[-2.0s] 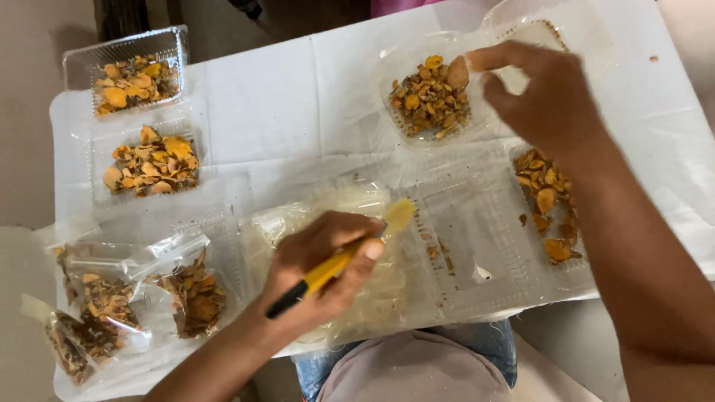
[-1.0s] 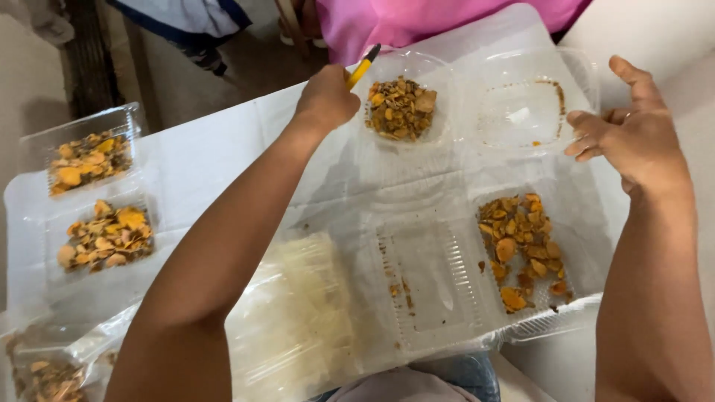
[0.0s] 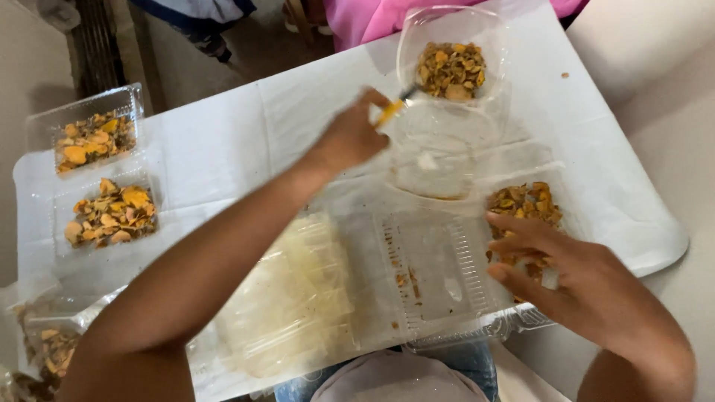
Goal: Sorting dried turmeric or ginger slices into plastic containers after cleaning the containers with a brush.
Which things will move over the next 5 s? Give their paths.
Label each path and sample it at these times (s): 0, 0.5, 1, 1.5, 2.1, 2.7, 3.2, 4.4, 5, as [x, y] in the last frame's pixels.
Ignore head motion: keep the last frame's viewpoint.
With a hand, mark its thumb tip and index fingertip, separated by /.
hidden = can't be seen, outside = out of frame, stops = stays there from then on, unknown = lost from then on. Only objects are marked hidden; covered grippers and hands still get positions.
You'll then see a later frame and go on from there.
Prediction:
yellow-handled brush: [389, 113] [333, 78] [319, 89] [263, 239] [365, 309] [295, 330] [291, 330] [195, 333] [213, 344]
rounded clear clamshell container: [445, 114] [388, 111] [380, 128] stops
rectangular clear clamshell container: [478, 259] [478, 259] [478, 259] [478, 259] [478, 259] [478, 259] [478, 259] [514, 320] [408, 282]
round orange turmeric slice: hidden hidden hidden hidden [447, 254] [306, 173] stops
left hand: [378, 142]/[385, 109] [303, 97]/[327, 98] [330, 91]/[319, 97] [296, 226]/[312, 241] [395, 298]/[391, 287] [321, 315]/[320, 303] [326, 314]/[327, 312] [226, 324]/[211, 353] [244, 330]/[255, 344]
right hand: [496, 275]/[488, 216] [552, 216]/[552, 185] [477, 236]/[479, 221] [487, 232]/[485, 227] [467, 255]/[461, 254] [363, 146]/[365, 127] [483, 270]/[499, 272] [584, 271]/[563, 234] [494, 250]/[490, 221]

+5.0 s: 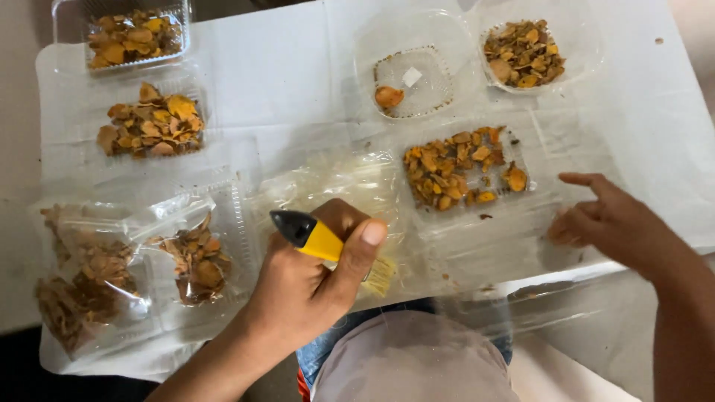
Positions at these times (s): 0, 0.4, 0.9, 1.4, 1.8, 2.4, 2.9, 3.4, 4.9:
yellow-handled brush: [328, 247] [354, 249] [344, 229] [343, 243] [418, 273] [412, 291] [386, 292] [402, 275] [376, 277]
rectangular clear clamshell container: [483, 229] [476, 235] [481, 244] stops
small orange turmeric slice: hidden hidden hidden hidden [475, 190] [469, 52] [382, 75] stops
left hand: [375, 231]/[366, 255] [394, 235]/[393, 249] [378, 219]/[385, 227] [378, 229]/[377, 217] [441, 253]/[437, 237] [439, 273]/[433, 253] [411, 276]/[405, 251] [431, 257]/[423, 233] [404, 250]/[397, 230]
right hand: [565, 210]/[559, 183] [556, 248]/[550, 211] [542, 201]/[532, 181] [449, 190]/[444, 183] [485, 199]/[475, 188] [484, 57]/[475, 57] [466, 190]/[471, 167] [486, 185]/[483, 168] [457, 206]/[461, 196]

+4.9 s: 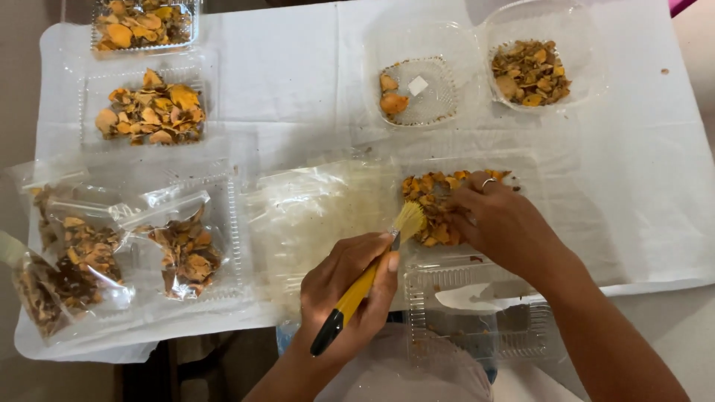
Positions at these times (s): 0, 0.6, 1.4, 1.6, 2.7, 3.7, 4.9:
yellow-handled brush: [362, 286] [403, 302] [360, 294] [359, 294] [421, 284] [371, 300] [380, 312]
oblong orange turmeric slice: hidden [465, 218] [403, 83] stops
small curved turmeric slice: hidden hidden hidden hidden [474, 233] [432, 79] [432, 79]
left hand: [392, 261]/[387, 240] [432, 279]/[427, 259] [387, 269]/[383, 248] [389, 270]/[383, 251] [448, 274]/[452, 269] [399, 271]/[395, 260] [411, 288]/[403, 266]
right hand: [451, 220]/[455, 210] [473, 228]/[470, 210] [437, 216]/[436, 193] [446, 212]/[442, 196] [481, 231]/[481, 225] [468, 223]/[465, 214] [476, 129]/[473, 120]

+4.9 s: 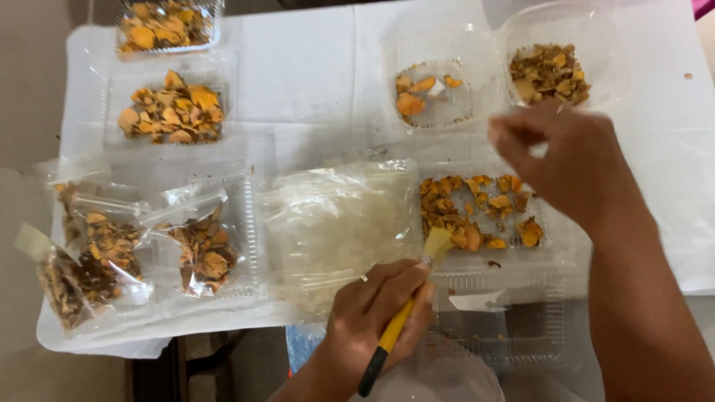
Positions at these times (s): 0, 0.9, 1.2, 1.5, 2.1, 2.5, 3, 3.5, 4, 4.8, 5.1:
yellow-handled brush: [401, 316] [399, 304] [432, 287] [408, 291] [382, 296] [421, 302] [451, 291] [396, 301] [369, 269] [390, 291] [368, 293]
thin orange turmeric slice: hidden [498, 220] [472, 241] [509, 202] hidden hidden hidden hidden hidden hidden hidden
long bright orange turmeric slice: hidden hidden hidden hidden hidden [490, 228] [509, 226] [480, 103] [484, 124] [477, 80] [454, 98]
left hand: [432, 293]/[425, 271] [431, 274]/[424, 257] [462, 253]/[457, 245] [442, 257]/[436, 245] [415, 262]/[407, 247] [451, 273]/[447, 261] [474, 267]/[471, 256] [424, 272]/[420, 257] [405, 241]/[398, 221] [421, 258]/[416, 234] [399, 262]/[395, 240]
right hand: [499, 134]/[495, 124] [499, 222]/[502, 224] [488, 234]/[484, 230] [510, 199]/[507, 196] [482, 244]/[483, 224] [501, 227]/[498, 204] [526, 227]/[540, 200] [501, 91]/[499, 69] [509, 103]/[500, 104] [487, 92]/[491, 49] [469, 228]/[468, 202]

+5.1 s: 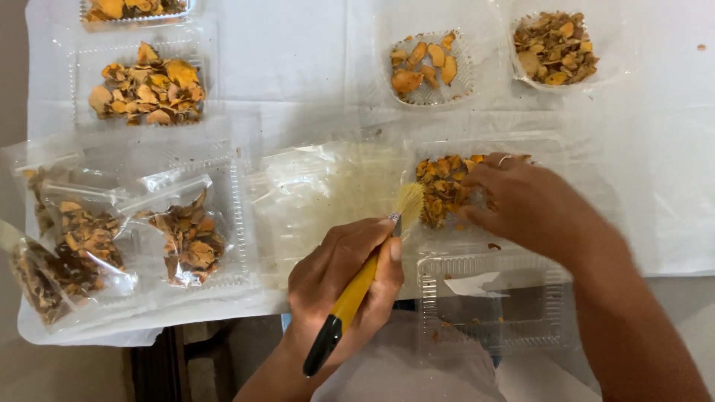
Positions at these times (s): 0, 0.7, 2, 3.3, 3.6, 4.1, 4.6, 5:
yellow-handled brush: [361, 285] [435, 310] [436, 296] [424, 292] [447, 309] [409, 306] [392, 296] [425, 293]
left hand: [394, 251]/[389, 227] [465, 281]/[459, 264] [474, 270]/[459, 253] [459, 270]/[452, 246] [477, 274]/[468, 261] [442, 278]/[434, 259] [423, 263]/[415, 246] [456, 260]/[447, 251]
right hand: [467, 211]/[466, 185] [498, 227]/[479, 219] [493, 216]/[492, 191] [535, 210]/[527, 197] [511, 214]/[512, 213] [519, 99]/[522, 96] [468, 200]/[459, 186] [475, 213]/[484, 209]

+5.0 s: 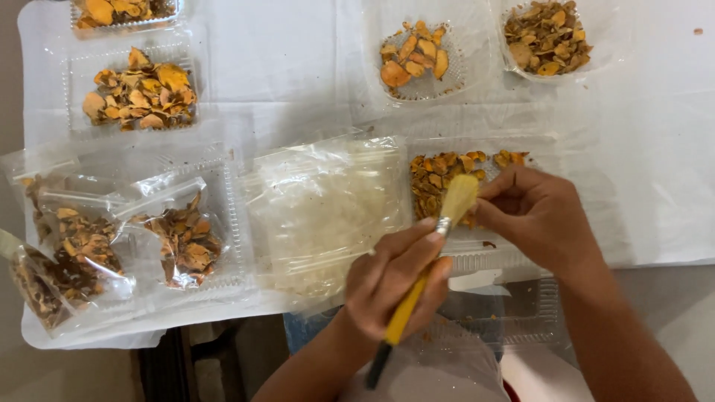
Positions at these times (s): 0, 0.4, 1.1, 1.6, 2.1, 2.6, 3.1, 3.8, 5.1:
yellow-handled brush: [417, 290] [425, 278] [396, 294] [441, 299] [406, 289] [380, 282] [383, 292] [379, 285] [359, 284]
round yellow-orange turmeric slice: hidden hidden hidden [510, 216] [501, 71] [425, 16] stops
left hand: [447, 256]/[438, 247] [450, 243]/[440, 236] [427, 260]/[417, 245] [469, 270]/[462, 255] [437, 260]/[430, 242] [411, 248]/[402, 229] [414, 257]/[407, 239] [409, 250]/[404, 233] [393, 250]/[386, 231]
right hand: [471, 209]/[480, 204] [503, 200]/[523, 178] [516, 212]/[505, 193] [520, 234]/[516, 210] [501, 76]/[521, 54] [472, 211]/[476, 202] [494, 203]/[493, 198] [488, 185]/[494, 177] [472, 51]/[471, 47]

